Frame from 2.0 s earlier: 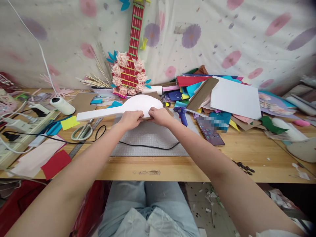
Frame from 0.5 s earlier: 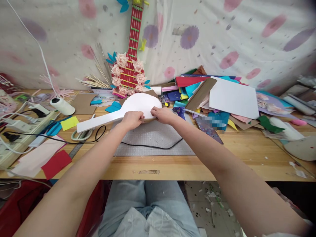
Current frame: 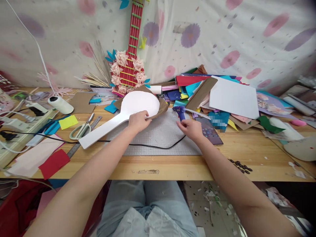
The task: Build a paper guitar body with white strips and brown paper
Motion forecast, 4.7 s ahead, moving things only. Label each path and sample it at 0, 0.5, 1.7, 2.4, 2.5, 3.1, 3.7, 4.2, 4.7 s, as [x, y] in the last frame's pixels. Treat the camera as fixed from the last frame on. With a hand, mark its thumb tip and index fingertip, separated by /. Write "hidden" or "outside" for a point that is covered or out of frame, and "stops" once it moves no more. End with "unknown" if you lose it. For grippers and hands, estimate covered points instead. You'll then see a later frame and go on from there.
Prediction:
blue hot glue gun: [180, 112] [181, 111] [157, 115] [155, 115] [156, 114] [161, 110] [156, 118] [157, 118] [164, 116]
left hand: [150, 120]/[148, 116] [135, 113]/[137, 110] [134, 126]/[124, 120] stops
right hand: [177, 121]/[182, 128] [178, 116]/[182, 115] [154, 120]/[153, 116] [154, 120]/[153, 116] [155, 120]/[155, 116] [158, 116]/[160, 114] [157, 122]/[157, 118] [159, 120]/[160, 118] [163, 120]/[166, 117]

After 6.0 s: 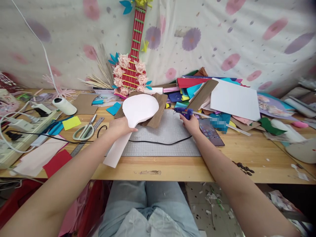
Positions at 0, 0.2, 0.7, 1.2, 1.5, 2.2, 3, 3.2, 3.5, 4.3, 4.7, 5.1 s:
left hand: [138, 130]/[127, 122] [137, 121]/[125, 123] [144, 113]/[148, 108] [147, 116]/[151, 112] [147, 116]/[151, 113] [150, 121]/[151, 114] [146, 120]/[150, 113] [146, 121]/[150, 114] [147, 120]/[151, 115] [141, 107]/[144, 109] [140, 129]/[143, 116] [139, 126]/[143, 113]
right hand: [180, 114]/[183, 116] [178, 117]/[183, 116] [156, 118]/[160, 124] [154, 120]/[152, 118] [151, 119]/[151, 118] [146, 116]/[150, 118] [150, 123]/[151, 118] [149, 125]/[150, 119] [148, 125]/[150, 118] [138, 124]/[140, 122] [141, 117]/[144, 118] [141, 116]/[145, 117]

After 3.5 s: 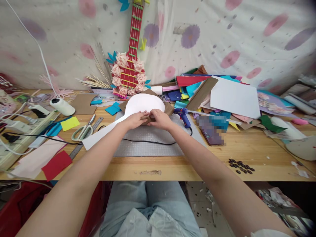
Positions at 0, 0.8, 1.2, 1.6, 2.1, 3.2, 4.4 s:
left hand: [147, 120]/[150, 114] [140, 106]/[143, 109] [140, 129]/[142, 116] [139, 126]/[142, 113] [139, 127]/[142, 111] [134, 111]/[131, 117] [146, 124]/[141, 111]
right hand: [147, 124]/[149, 117] [138, 124]/[139, 122] [140, 117]/[143, 117] [141, 115]/[145, 117] [141, 115]/[146, 117] [140, 116]/[146, 117] [150, 124]/[150, 116]

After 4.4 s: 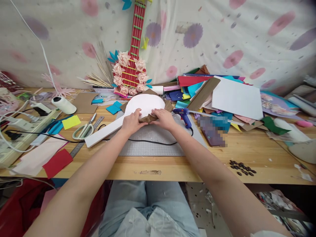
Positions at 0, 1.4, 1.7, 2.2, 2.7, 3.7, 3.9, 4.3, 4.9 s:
white and brown paper guitar body: [144, 107] [145, 105] [145, 106] [143, 108] [133, 121] [147, 101] [145, 103] [141, 112] [141, 113]
left hand: [146, 124]/[141, 111] [139, 115]/[138, 117] [124, 105]/[124, 113] [121, 122]/[120, 107] [101, 109]/[106, 103] [133, 106]/[126, 100] [134, 110]/[129, 102] [129, 111]/[126, 106] [107, 106]/[106, 108]
right hand: [151, 123]/[151, 115] [153, 119]/[150, 116] [153, 120]/[150, 116] [160, 116]/[157, 111] [169, 112]/[170, 106] [160, 113]/[165, 110] [160, 114]/[163, 112] [157, 118]/[162, 117] [158, 119]/[162, 115]

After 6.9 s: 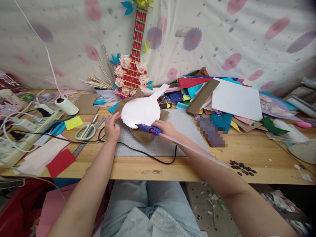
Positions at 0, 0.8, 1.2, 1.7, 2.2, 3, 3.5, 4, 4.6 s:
white and brown paper guitar body: [141, 113] [141, 112] [147, 107] stops
blue hot glue gun: [149, 129] [167, 108] [170, 104] [156, 126] [148, 132] [156, 133] [168, 127] [178, 119] [183, 121]
left hand: [115, 125]/[119, 112] [119, 115]/[114, 108] [130, 113]/[126, 105] [128, 114]/[121, 109] [125, 120]/[128, 109] [128, 121]/[134, 112] [128, 121]/[135, 112] [134, 124]/[143, 114] [136, 127]/[144, 121]
right hand: [150, 134]/[150, 130] [160, 114]/[163, 113] [164, 111]/[166, 107] [158, 128]/[158, 124] [151, 133]/[150, 129] [160, 133]/[159, 131] [167, 131]/[167, 128] [173, 121]/[173, 123] [177, 123]/[179, 127]

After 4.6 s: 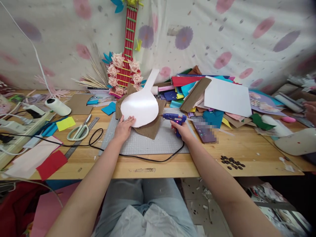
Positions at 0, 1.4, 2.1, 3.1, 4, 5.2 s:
blue hot glue gun: [175, 119] [170, 121] [164, 122] [160, 124] [185, 113] [179, 115]
right hand: [170, 121]/[172, 125] [166, 123]/[171, 128] [160, 126]/[165, 130] [156, 128]/[158, 128] [179, 113]/[179, 118] [152, 126]/[152, 127]

